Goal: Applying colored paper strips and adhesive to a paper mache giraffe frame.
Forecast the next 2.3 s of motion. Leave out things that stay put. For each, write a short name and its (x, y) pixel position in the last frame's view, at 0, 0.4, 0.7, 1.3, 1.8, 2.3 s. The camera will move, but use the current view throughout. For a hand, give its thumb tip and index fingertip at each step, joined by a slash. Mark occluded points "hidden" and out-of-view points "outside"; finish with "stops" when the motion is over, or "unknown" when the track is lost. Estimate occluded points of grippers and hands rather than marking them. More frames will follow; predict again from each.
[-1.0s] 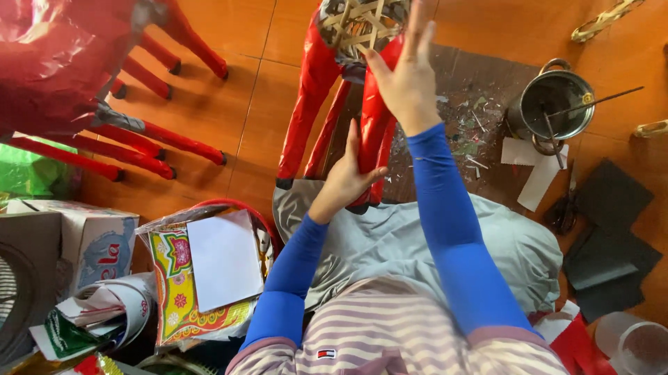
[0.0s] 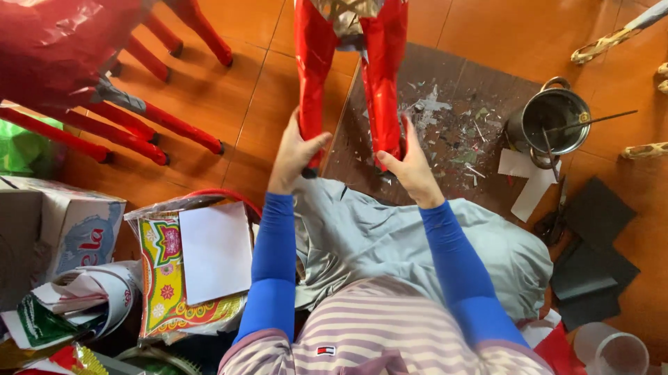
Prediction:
red paper mache animal frame: (351, 57) (343, 59) (309, 50) stops
red paper sheet with white backing: (553, 347) (553, 347) (553, 347) (553, 347) (548, 349) (508, 339)
left hand: (329, 131)/(308, 99) (285, 130)/(285, 113) (324, 175)/(325, 182) (372, 192)/(373, 192) (374, 193)/(375, 191) (369, 192)/(369, 191)
right hand: (379, 153)/(403, 114) (374, 154)/(406, 114) (398, 164)/(424, 134) (540, 287)/(545, 284) (524, 318)/(515, 304) (480, 333)/(496, 342)

